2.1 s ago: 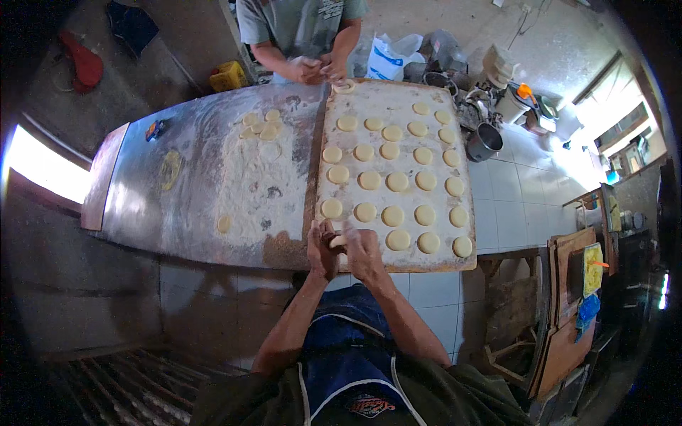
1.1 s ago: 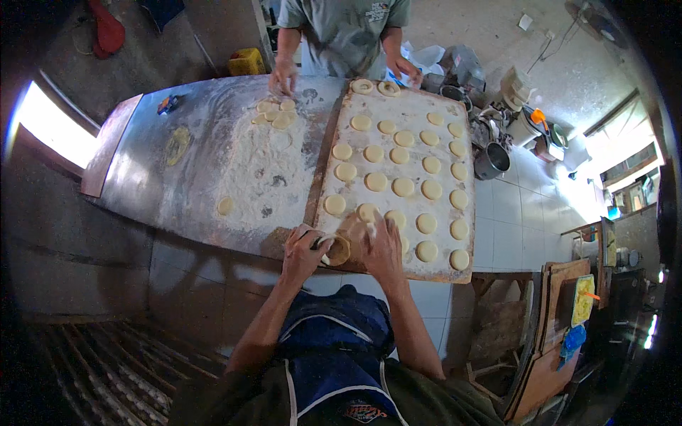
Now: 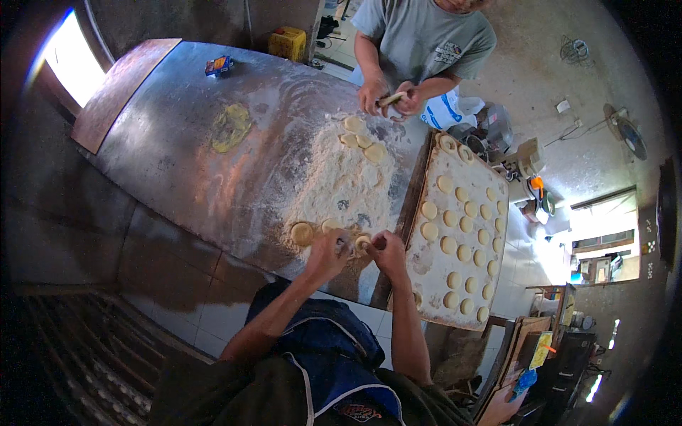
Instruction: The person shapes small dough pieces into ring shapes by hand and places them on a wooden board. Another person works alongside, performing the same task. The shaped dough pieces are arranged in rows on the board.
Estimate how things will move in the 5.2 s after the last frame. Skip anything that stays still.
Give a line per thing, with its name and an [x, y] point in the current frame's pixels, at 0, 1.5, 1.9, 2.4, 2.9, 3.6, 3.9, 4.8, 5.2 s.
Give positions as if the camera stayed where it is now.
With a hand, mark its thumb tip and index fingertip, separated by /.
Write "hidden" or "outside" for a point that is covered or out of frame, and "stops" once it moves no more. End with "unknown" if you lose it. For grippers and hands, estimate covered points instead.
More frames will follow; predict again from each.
dough piece: [362, 244] [427, 267] [430, 276] [435, 273] [416, 270] stops
dough piece: [449, 299] [449, 299] [449, 299] [449, 299] [444, 298] [363, 207] [357, 221] [393, 233] [422, 266]
left hand: [349, 244]/[347, 234] [414, 243]/[415, 250] [406, 243]/[410, 247] [411, 246]/[408, 249] [404, 263]/[401, 252] [337, 222]/[333, 214] [359, 223]/[355, 214] [375, 216]/[378, 215] [413, 242]/[419, 247]
right hand: [364, 245]/[374, 244] [442, 255]/[418, 268] [441, 262]/[419, 269] [427, 274]/[423, 269] [435, 298]/[446, 287] [366, 200]/[375, 196] [368, 229]/[374, 220] [407, 226]/[388, 225] [431, 254]/[409, 260]

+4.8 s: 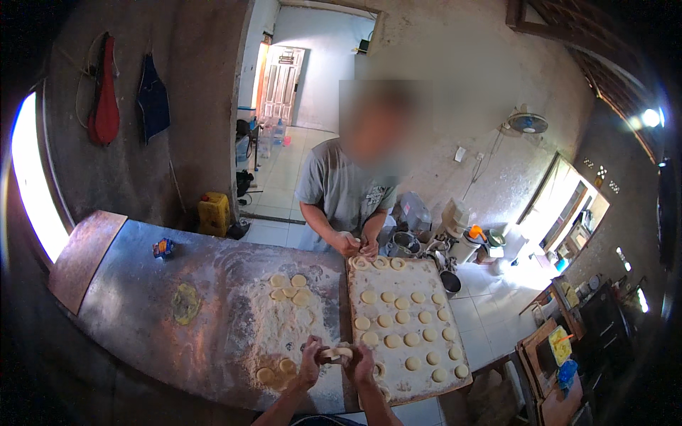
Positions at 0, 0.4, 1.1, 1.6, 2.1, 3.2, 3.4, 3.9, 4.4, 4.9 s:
dough piece: [338, 353] [375, 366] [399, 393] stops
dough piece: [412, 363] [412, 363] [412, 363] [412, 362] [388, 366] [325, 361] [328, 356] [348, 360] [383, 381] [400, 371]
left hand: [318, 346]/[321, 344] [359, 352]/[367, 354] [376, 387]/[371, 380] [391, 393]/[390, 382] [317, 401]/[313, 395] [318, 358]/[322, 355] [324, 357]/[324, 348] [327, 345]/[331, 347] [379, 375]/[367, 375] [377, 354]/[375, 351]
right hand: [351, 342]/[335, 348] [378, 355]/[365, 366] [400, 398]/[403, 389] [409, 368]/[412, 353] [382, 372]/[385, 362] [322, 371]/[323, 350] [340, 352]/[334, 346] [356, 351]/[347, 360] [387, 378]/[378, 375] [418, 377]/[425, 367]

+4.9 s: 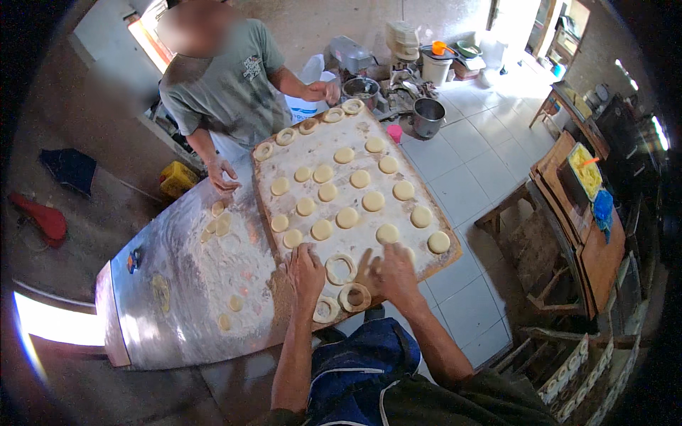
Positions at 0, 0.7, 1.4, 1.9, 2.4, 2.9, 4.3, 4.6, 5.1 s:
dough piece: [406, 257] [296, 281] [230, 290] [247, 294] [287, 280] [345, 283] [387, 278] stops
dough piece: [388, 233] [388, 233] [388, 233] [388, 233] [388, 233] [388, 233] [279, 276] [250, 277] [234, 289]
left hand: [312, 253]/[311, 249] [257, 322]/[251, 316] [230, 292]/[231, 286] [246, 303]/[242, 288] [264, 272]/[276, 273] [329, 275]/[337, 279] [260, 325]/[253, 321] [237, 322]/[231, 318] [237, 291]/[236, 285]
right hand: [375, 267]/[383, 249] [299, 288]/[300, 276] [238, 291]/[236, 281] [248, 288]/[245, 267] [292, 265]/[293, 278] [344, 285]/[347, 285] [286, 276]/[279, 272] [253, 273]/[251, 263] [242, 292]/[242, 282]

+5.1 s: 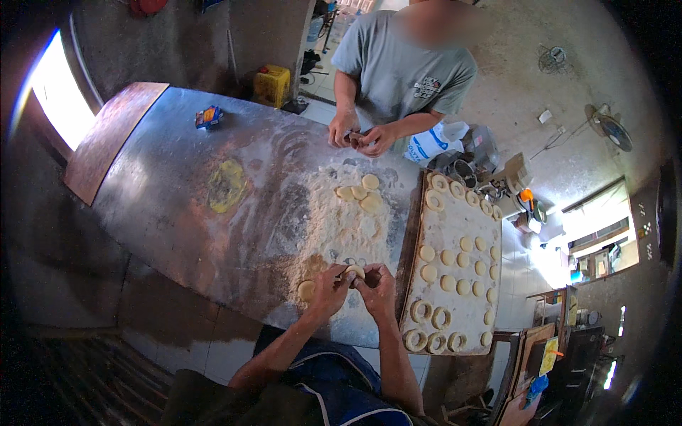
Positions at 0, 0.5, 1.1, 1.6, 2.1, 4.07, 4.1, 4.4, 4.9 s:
dough piece: [354, 273] [372, 285] [426, 300] [452, 326] [458, 319] stops
dough piece: [486, 339] [486, 339] [486, 339] [486, 339] [483, 341] [371, 285] [370, 282] [397, 284] [422, 321]
left hand: [352, 275]/[352, 267] [365, 296]/[367, 276] [410, 288]/[419, 288] [442, 314]/[436, 311] [448, 315]/[450, 302] [364, 288]/[366, 272] [363, 285]/[365, 272] [402, 281]/[393, 277] [424, 301]/[424, 303]
right hand: [356, 279]/[363, 271] [381, 283]/[381, 272] [424, 301]/[420, 302] [442, 327]/[449, 317] [467, 338]/[480, 331] [381, 279]/[375, 278] [382, 278]/[374, 282] [398, 279]/[390, 278] [416, 314]/[414, 312]

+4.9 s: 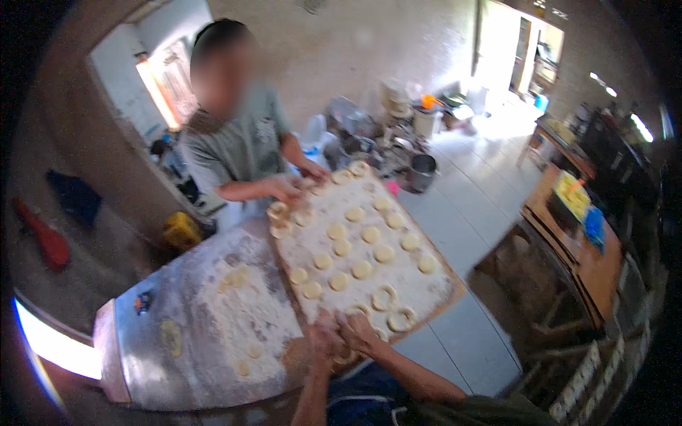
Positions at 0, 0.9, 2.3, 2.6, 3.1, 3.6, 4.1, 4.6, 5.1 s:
dough piece: [339, 330] [421, 314] [428, 303] stops
dough piece: [426, 263] [426, 263] [280, 341] [265, 346] [278, 341] [321, 310] [387, 307] [414, 283] [412, 282]
left hand: [317, 316]/[330, 314] [414, 301]/[409, 300] [270, 357]/[265, 354] [270, 347]/[274, 343] [283, 346]/[276, 330] [306, 303]/[315, 300] [383, 300]/[382, 296] [401, 270]/[393, 263] [344, 315]/[334, 306]
right hand: [335, 327]/[339, 323] [425, 316]/[425, 313] [289, 339]/[288, 329] [275, 348]/[274, 332] [286, 328]/[282, 318] [325, 288]/[327, 310] [389, 305]/[388, 301] [429, 285]/[434, 269] [425, 297]/[426, 281]

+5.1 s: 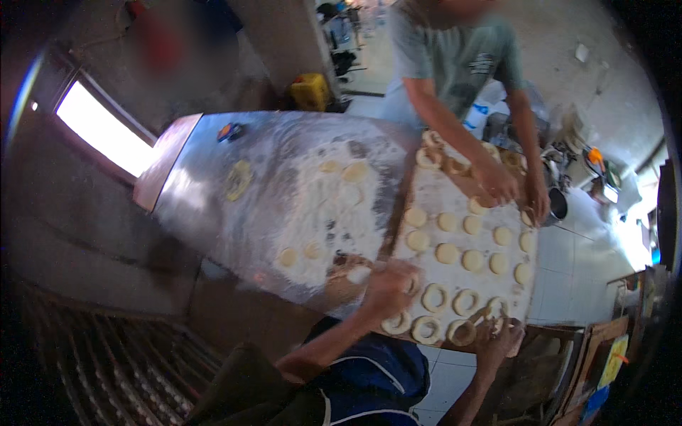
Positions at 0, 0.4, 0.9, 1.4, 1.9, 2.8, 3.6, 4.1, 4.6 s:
dough piece: [311, 251] [313, 251] [308, 248] [317, 257] [382, 275] [511, 339] stops
dough piece: [287, 257] [287, 257] [287, 257] [287, 257] [287, 257] [287, 257] [287, 257] [303, 257] [303, 257]
left hand: [419, 287]/[417, 271] [325, 258]/[320, 248] [311, 255]/[313, 247] [307, 254]/[313, 247] [381, 261]/[380, 268] [513, 319]/[511, 313] [293, 276]/[287, 269] [300, 260]/[299, 252] [297, 254]/[304, 248]
right hand: [487, 327]/[501, 315] [376, 282]/[379, 268] [313, 255]/[327, 237] [351, 244]/[336, 261] [394, 261]/[386, 281] [503, 354]/[522, 351] [513, 335]/[529, 329] [314, 265]/[320, 252] [302, 259]/[316, 234]

